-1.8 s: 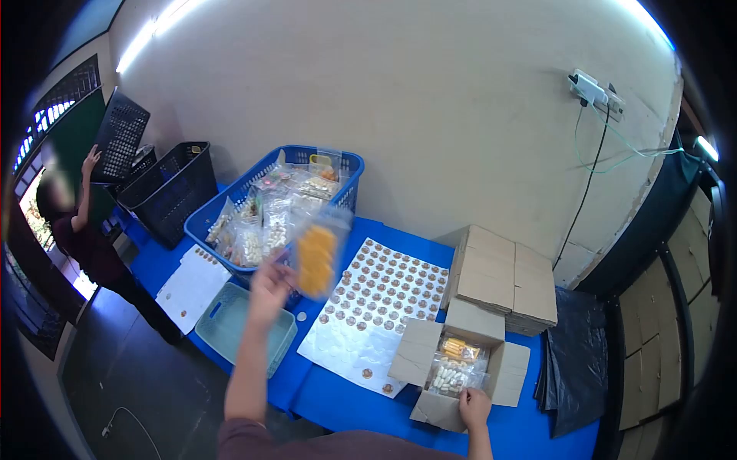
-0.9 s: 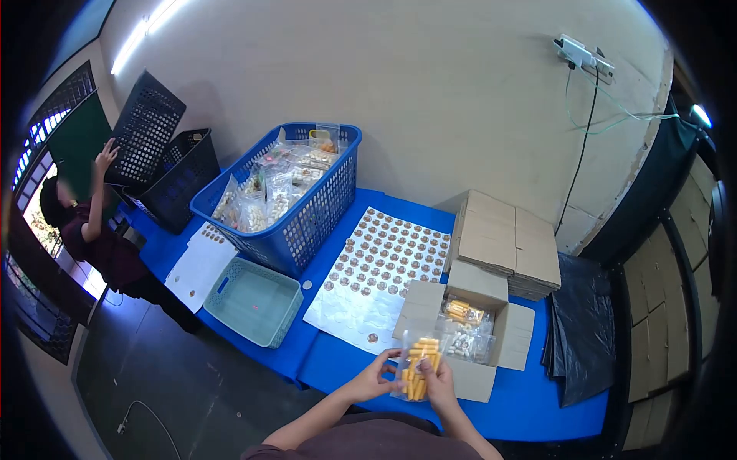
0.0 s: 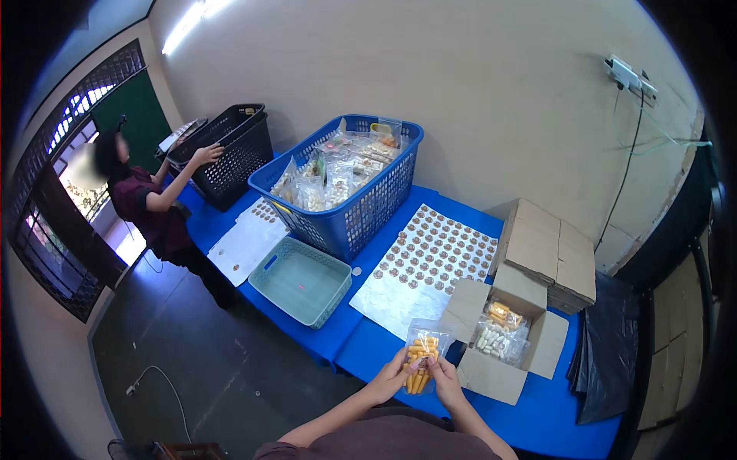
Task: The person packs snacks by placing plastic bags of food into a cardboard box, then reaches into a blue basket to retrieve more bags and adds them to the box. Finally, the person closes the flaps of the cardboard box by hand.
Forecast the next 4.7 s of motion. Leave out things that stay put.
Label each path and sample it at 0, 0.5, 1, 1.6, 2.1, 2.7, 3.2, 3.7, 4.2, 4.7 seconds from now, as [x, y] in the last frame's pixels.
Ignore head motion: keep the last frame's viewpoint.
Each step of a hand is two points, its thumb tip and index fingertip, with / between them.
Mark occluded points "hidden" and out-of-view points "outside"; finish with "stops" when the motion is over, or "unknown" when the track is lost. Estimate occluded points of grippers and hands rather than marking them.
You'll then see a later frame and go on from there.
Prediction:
clear bag of orange snack sticks: [421, 359] [432, 362] [452, 363] [449, 353] [450, 352] [457, 355] [458, 355] [463, 366] [450, 375] [454, 349]
left hand: [416, 364]/[416, 348] [429, 359]/[430, 350] [452, 370]/[447, 350] [449, 349]/[448, 341] [444, 342]/[445, 330] [448, 351]/[447, 337] [452, 351]/[451, 339] [454, 355]/[458, 346] [448, 342]/[452, 344] [456, 364]/[458, 332]
right hand: [431, 359]/[418, 359] [440, 364]/[430, 357] [460, 362]/[448, 362] [456, 354]/[445, 351] [459, 357]/[448, 354] [465, 356]/[455, 355] [467, 351]/[458, 346] [492, 344]/[483, 341] [476, 351]/[460, 349] [466, 347]/[460, 334]

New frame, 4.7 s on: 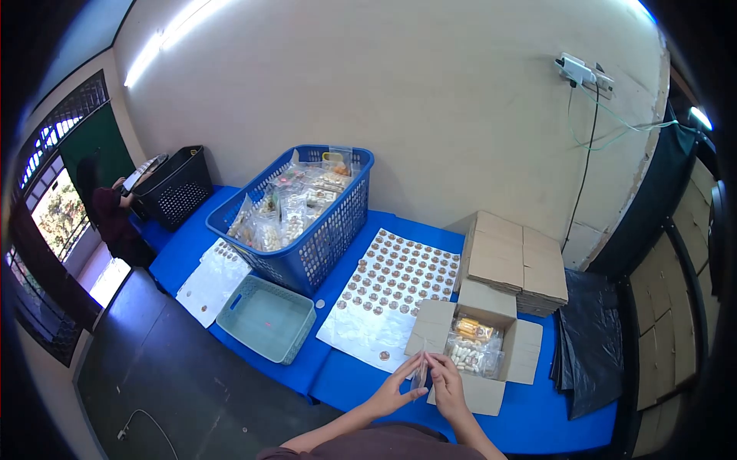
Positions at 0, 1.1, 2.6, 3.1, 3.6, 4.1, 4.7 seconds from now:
clear bag of orange snack sticks: [420, 375] [357, 376] [431, 387] [428, 391] [447, 387] [447, 389] [383, 373]
left hand: [424, 389]/[423, 358] [326, 382]/[328, 363] [431, 386]/[434, 381] [423, 382]/[429, 374] [408, 361]/[421, 359] [441, 391]/[447, 386] [389, 395]/[379, 363]
right hand: [431, 372]/[424, 359] [373, 368]/[364, 360] [453, 365]/[447, 353] [451, 373]/[447, 378] [466, 376]/[463, 372] [447, 393]/[447, 381] [410, 366]/[400, 351]

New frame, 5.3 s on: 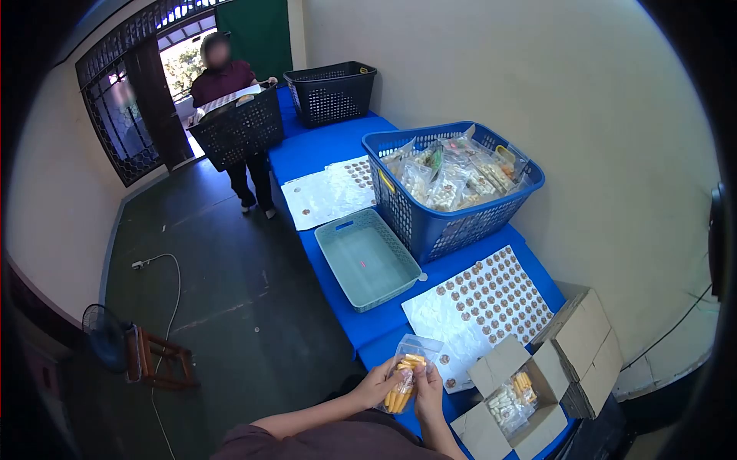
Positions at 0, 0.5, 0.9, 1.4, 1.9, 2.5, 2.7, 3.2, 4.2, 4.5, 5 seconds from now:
clear bag of orange snack sticks: [405, 377] [515, 400] [507, 395] [508, 395] [517, 389] stops
clear bag of multicolored round candies: hidden hidden hidden hidden hidden hidden hidden [472, 131] [472, 131] [480, 147] [444, 166]
clear bag of green snack sticks: [434, 160] [434, 160] [434, 160] [434, 160] [434, 160] [434, 160] [434, 160] [434, 160] [434, 160] [459, 170] [443, 211]
left hand: [407, 373]/[411, 359] [418, 356]/[430, 346] [418, 320]/[429, 313] [410, 170]/[412, 159] [402, 182]/[403, 176] [403, 183]/[416, 177] [408, 185]/[424, 174] [420, 208]/[429, 210] [438, 254]/[433, 252] [436, 236]/[431, 238] [424, 202]/[419, 211]
right hand: [419, 366]/[413, 359] [538, 395]/[543, 394] [488, 401]/[522, 388] [516, 405]/[532, 394] [500, 335]/[503, 323] [477, 199]/[475, 194] [482, 208]/[475, 204] [495, 234]/[487, 228] [464, 141]/[479, 120] [466, 166]/[491, 148] [446, 187]/[441, 187]

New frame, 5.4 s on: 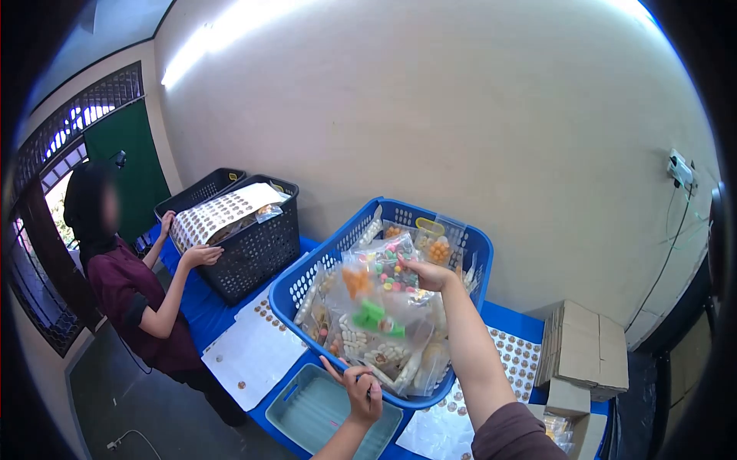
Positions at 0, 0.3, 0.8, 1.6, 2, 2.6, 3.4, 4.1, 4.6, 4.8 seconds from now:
clear bag of multicolored round candies: [389, 267] [412, 222] [424, 221] [335, 272] [393, 366] [495, 458] outside stops
clear bag of green snack sticks: [380, 320] [349, 352] [349, 352] [349, 352] [349, 352] [349, 352] hidden hidden hidden hidden
clear bag of small multicolored candies: hidden [399, 268] [404, 295] [404, 295] [404, 295] hidden hidden hidden hidden hidden
left hand: [378, 383]/[377, 387] [376, 385]/[377, 386] [361, 376]/[363, 376] [349, 367]/[351, 363] [354, 376]/[352, 362] [497, 456]/[493, 450] outside outside outside outside
right hand: [399, 254]/[390, 262] [423, 237]/[413, 239] [421, 228]/[413, 225] [344, 290]/[353, 290] [436, 392]/[429, 380] outside outside outside stops

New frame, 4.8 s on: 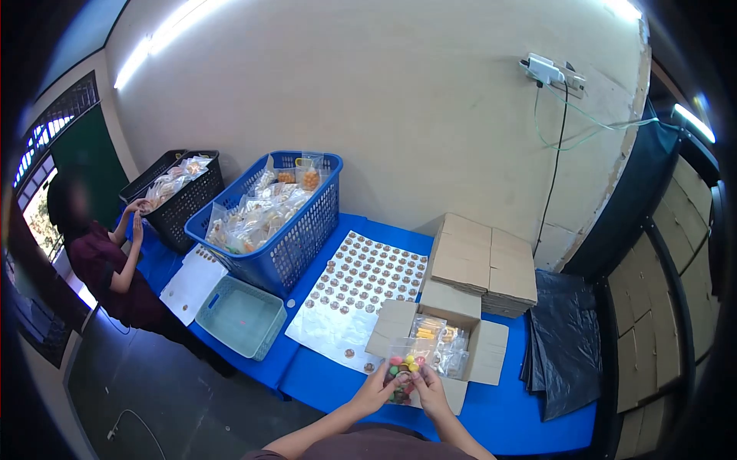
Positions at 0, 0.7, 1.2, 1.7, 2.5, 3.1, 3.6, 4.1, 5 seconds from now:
clear bag of multicolored round candies: [403, 374] [417, 378] [422, 386] [393, 395] [399, 377] [399, 371] [406, 380] [405, 383] [394, 370]
left hand: [403, 377]/[403, 364] [409, 372]/[412, 364] [415, 381]/[417, 370] [393, 367]/[399, 368] [395, 369]/[408, 365] [398, 371]/[398, 357] [403, 376]/[407, 366] [400, 378]/[407, 365] [387, 370]/[395, 366]
right hand: [415, 372]/[409, 365] [420, 382]/[421, 368] [442, 370]/[443, 364] [418, 376]/[411, 372] [419, 363]/[412, 361] [415, 358]/[433, 337] [434, 351]/[429, 341] [423, 364]/[416, 361] [401, 368]/[407, 347]

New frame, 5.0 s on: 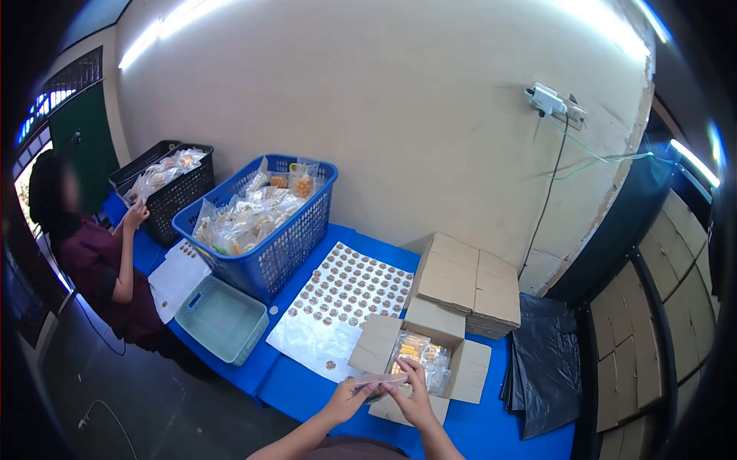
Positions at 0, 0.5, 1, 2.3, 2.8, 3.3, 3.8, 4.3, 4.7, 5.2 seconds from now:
clear bag of multicolored round candies: [380, 385] [399, 376] [383, 407] [427, 370] [430, 363] stops
left hand: [374, 385]/[381, 381] [362, 376]/[358, 354] [374, 383]/[386, 378] [331, 374]/[342, 371] [307, 358]/[315, 353] [201, 312]/[201, 298] [200, 221]/[205, 212] [221, 246]/[219, 246] [224, 238]/[213, 249] [220, 234]/[211, 246]
right hand: [389, 383]/[395, 363] [410, 368]/[401, 361] [390, 380]/[383, 372] [402, 380]/[412, 367] [414, 386]/[421, 370] [326, 338]/[336, 313] [241, 273]/[249, 250] [249, 210]/[247, 199] [298, 171]/[297, 173] [302, 180]/[319, 184]

